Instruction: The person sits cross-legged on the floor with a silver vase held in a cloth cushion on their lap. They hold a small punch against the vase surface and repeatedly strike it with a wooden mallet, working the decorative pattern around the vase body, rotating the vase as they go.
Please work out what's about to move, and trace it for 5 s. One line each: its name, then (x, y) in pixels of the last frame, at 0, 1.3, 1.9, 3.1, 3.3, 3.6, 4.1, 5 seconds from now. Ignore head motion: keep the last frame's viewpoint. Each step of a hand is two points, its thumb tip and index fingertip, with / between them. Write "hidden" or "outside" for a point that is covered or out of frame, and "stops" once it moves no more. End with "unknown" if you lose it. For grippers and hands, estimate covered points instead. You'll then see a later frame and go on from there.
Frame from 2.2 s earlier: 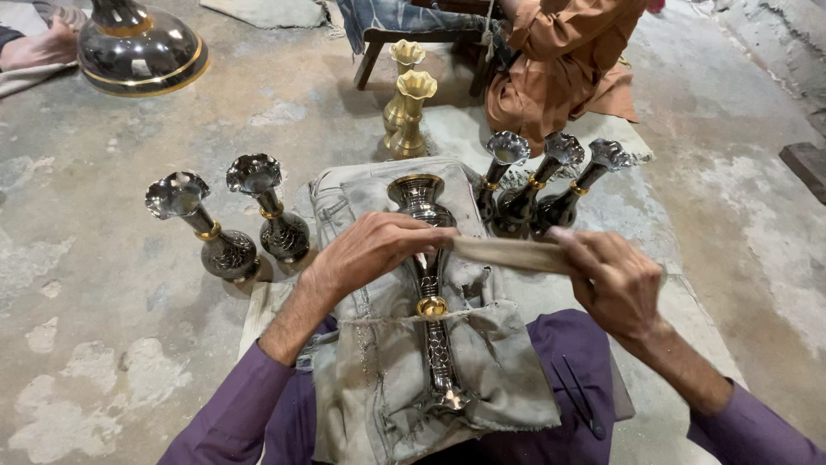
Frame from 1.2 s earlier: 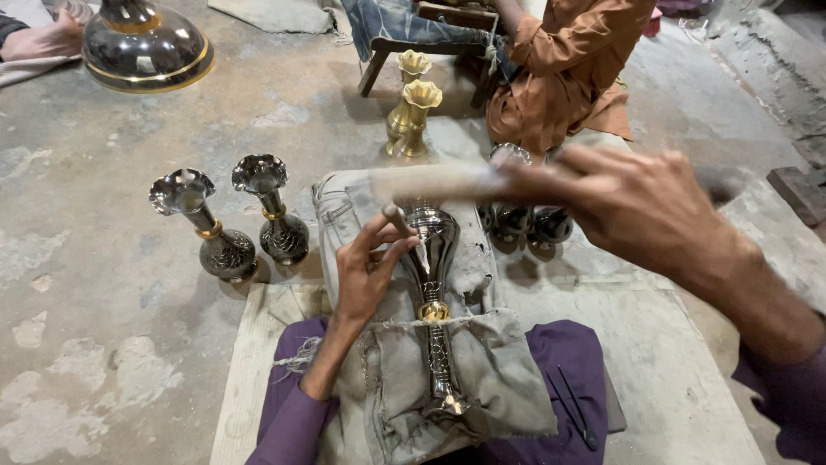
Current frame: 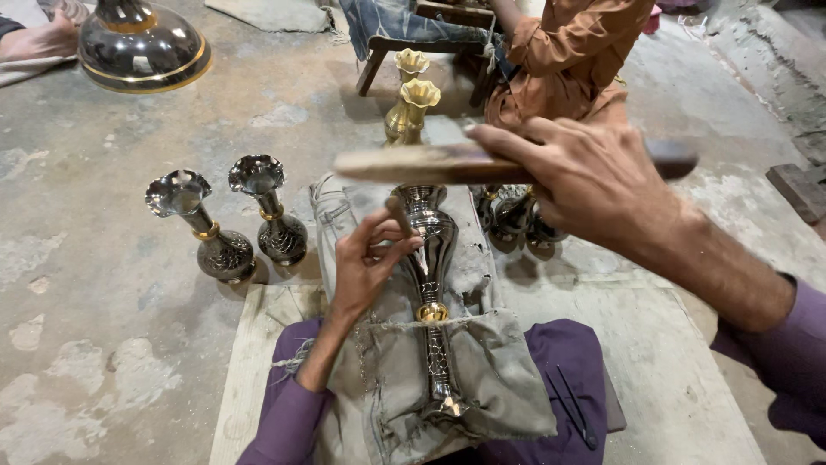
wooden mallet stick: (516, 163) (562, 250) (544, 244) (540, 261) (559, 214) (559, 205) (557, 234) (587, 246)
small punch: (400, 218) (444, 245) (430, 203) (441, 207) (442, 215) (427, 204) (449, 214) (343, 217)
left hand: (412, 239)/(403, 211) (420, 258)/(435, 238) (421, 230)/(430, 190) (426, 232)/(443, 194) (422, 240)/(441, 202) (417, 229)/(427, 189) (429, 242)/(450, 204) (371, 242)/(356, 220)
right hand: (532, 164)/(485, 128) (578, 253)/(568, 222) (559, 259)/(539, 219) (559, 275)/(536, 235) (571, 245)/(585, 197) (575, 234)/(568, 180) (569, 250)/(551, 209) (570, 290)/(582, 250)

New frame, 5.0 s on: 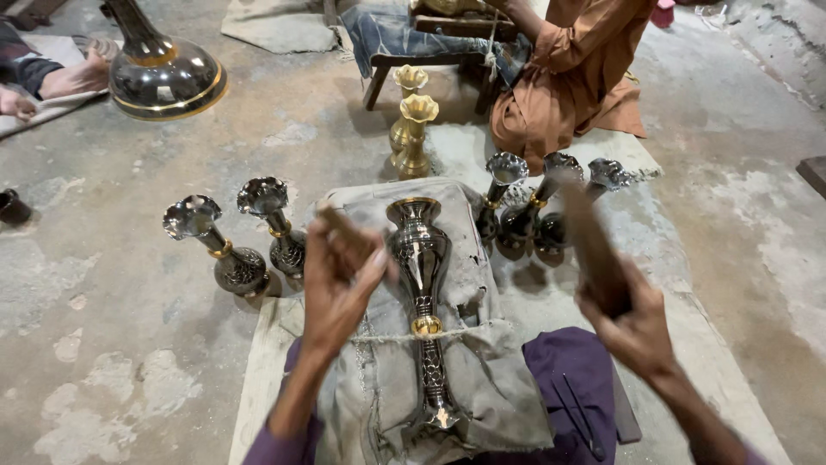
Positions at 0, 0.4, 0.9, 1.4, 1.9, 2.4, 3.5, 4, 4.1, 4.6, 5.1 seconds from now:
wooden mallet stick: (594, 252) (618, 366) (609, 390) (599, 413) (584, 358) (509, 267) (500, 256) (494, 224) (495, 248) (481, 221) (495, 250)
small punch: (346, 232) hidden hidden hidden (399, 246) (423, 237) (446, 256) (418, 248) (407, 252) (387, 253) (415, 253)
left hand: (374, 256)/(359, 235) (438, 433)/(440, 423) (439, 429)/(446, 417) outside/(472, 464) (413, 250)/(412, 230) (418, 267)/(421, 219) (426, 277)/(443, 242) (411, 271)/(413, 238) (407, 271)/(404, 239) (404, 268)/(386, 235) (414, 268)/(416, 238)
right hand: (578, 297)/(589, 257) (519, 376)/(537, 362) (514, 387)/(523, 378) (503, 396)/(508, 387) (480, 378)/(484, 366) (503, 334)/(512, 296) (536, 295)/(539, 247) (522, 263)/(542, 215) (517, 277)/(515, 232) (521, 257)/(524, 202) (522, 271)/(517, 229)

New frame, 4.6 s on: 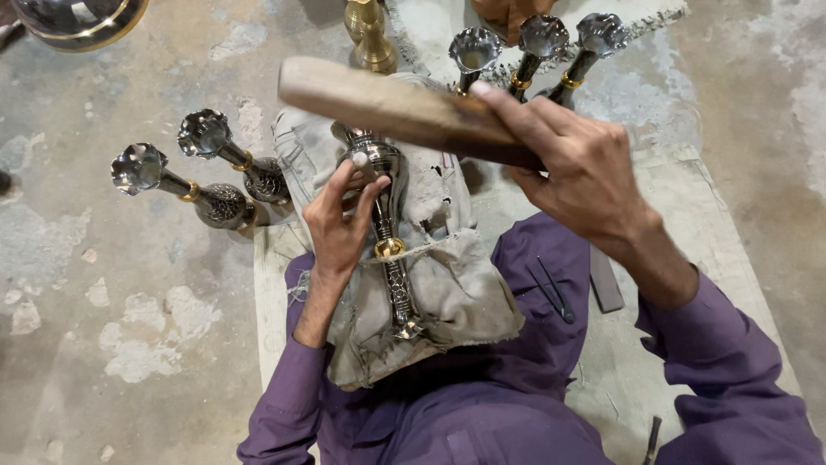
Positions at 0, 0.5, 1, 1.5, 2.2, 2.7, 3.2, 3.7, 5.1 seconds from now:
wooden mallet stick: (445, 123) (474, 148) (473, 161) (463, 188) (524, 176) (488, 157) (490, 98) (468, 126) (479, 123)
small punch: (361, 168) (390, 163) (411, 142) (431, 162) (437, 169) (427, 153) (385, 141) (374, 153) (346, 169)
left hand: (382, 180)/(356, 149) (391, 179)/(388, 147) (396, 170)/(408, 129) (405, 185)/(429, 152) (409, 182)/(437, 156) (408, 173)/(421, 139) (386, 165)/(381, 128) (381, 165)/(368, 134) (369, 175)/(333, 152)
right hand: (495, 155)/(489, 94) (505, 166)/(493, 122) (497, 222)/(497, 158) (477, 230)/(476, 173) (496, 198)/(519, 164) (512, 199)/(515, 156) (523, 142)/(530, 80) (500, 131)/(457, 93) (503, 147)/(478, 93)

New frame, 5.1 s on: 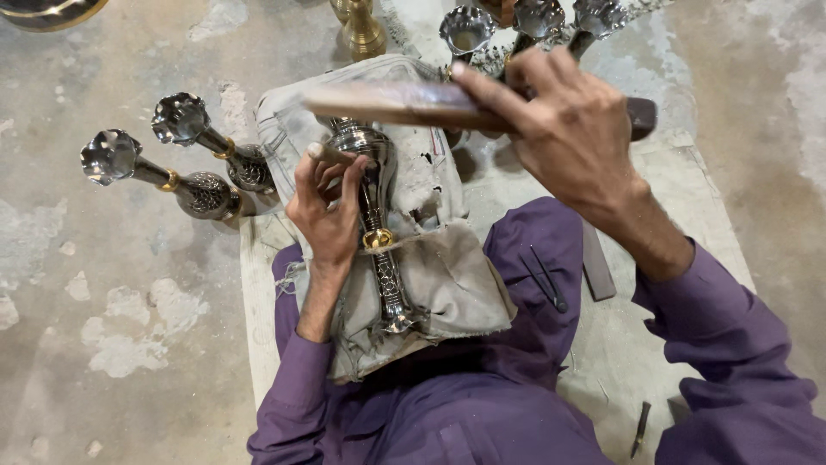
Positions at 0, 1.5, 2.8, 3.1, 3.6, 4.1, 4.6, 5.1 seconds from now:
wooden mallet stick: (471, 108) (463, 79) (510, 155) (480, 149) (559, 153) (502, 113) (481, 131) (481, 116)
small punch: (333, 156) (370, 141) (426, 149) (420, 150) (384, 133) (399, 141) (413, 149) (395, 147)
left hand: (357, 163)/(319, 139) (375, 162)/(360, 127) (401, 169)/(419, 135) (398, 170)/(415, 135) (381, 163)/(385, 123) (388, 169)/(391, 128) (396, 174)/(412, 134) (388, 170)/(393, 135)
right hand: (495, 133)/(469, 76) (520, 120)/(512, 64) (497, 188)/(502, 151) (508, 186)/(502, 150) (505, 212)/(515, 195) (494, 201)/(512, 156) (520, 189)/(522, 142) (501, 169)/(517, 126)

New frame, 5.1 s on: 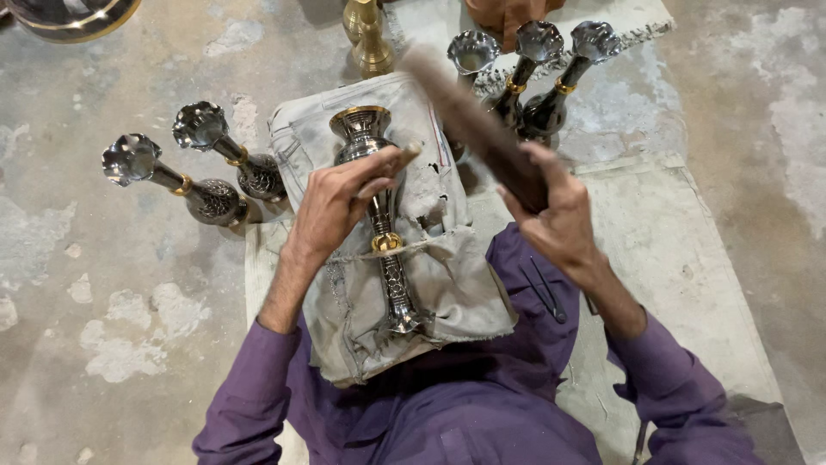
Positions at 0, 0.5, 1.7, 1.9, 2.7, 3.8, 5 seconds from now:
wooden mallet stick: (484, 133) (462, 132) (476, 143) (451, 116) (440, 98) (486, 170) (500, 238)
small punch: (401, 160) (363, 162) (360, 161) (361, 164) (375, 154) (432, 175) (344, 175)
left hand: (393, 182)/(400, 148) (373, 180)/(353, 145) (375, 178)/(350, 149) (373, 178)/(349, 150) (383, 177)/(370, 142) (408, 193)/(429, 166) (374, 189)/(358, 149)
right hand: (502, 184)/(518, 143) (496, 148)/(453, 105) (503, 167)/(464, 119) (497, 142)/(479, 87) (497, 138)/(485, 100) (500, 200)/(504, 171) (481, 246)/(486, 232)

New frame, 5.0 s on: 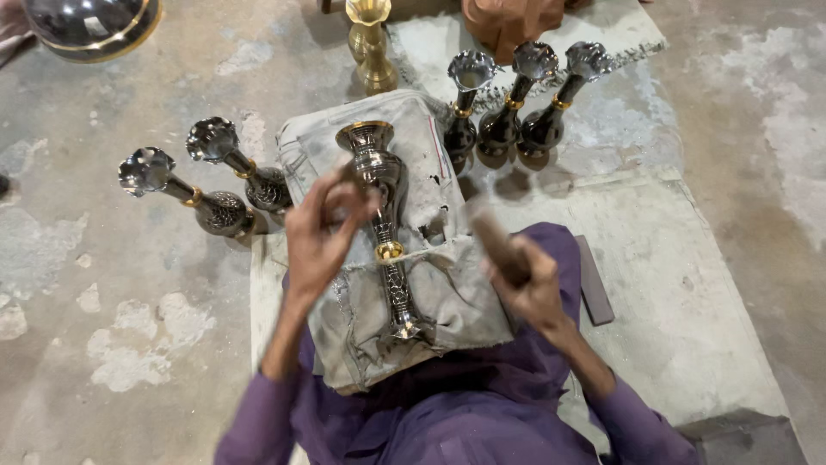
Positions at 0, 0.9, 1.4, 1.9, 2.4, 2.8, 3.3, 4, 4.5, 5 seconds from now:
wooden mallet stick: (501, 249) (443, 335) (558, 195) (544, 243) (510, 234) (539, 224) (513, 195) (546, 114) (412, 103) (359, 132)
small punch: (348, 187) (353, 217) (436, 188) (439, 209) (444, 211) (447, 203) (439, 184) (407, 167) (377, 170) (357, 181)
left hand: (377, 201)/(362, 162) (375, 243)/(352, 212) (411, 205)/(433, 180) (413, 205)/(441, 196) (414, 204)/(446, 194) (413, 202)/(449, 184) (416, 194)/(438, 171) (405, 189)/(399, 156) (388, 192)/(372, 162) (380, 190)/(358, 171)
right hand: (482, 257)/(487, 243) (485, 338)/(469, 312) (484, 262)/(492, 256) (497, 221)/(510, 209) (481, 223)/(495, 210) (499, 215)/(506, 220) (533, 217)/(538, 200) (527, 171)/(552, 111) (480, 134)/(467, 84) (437, 132)/(402, 93)

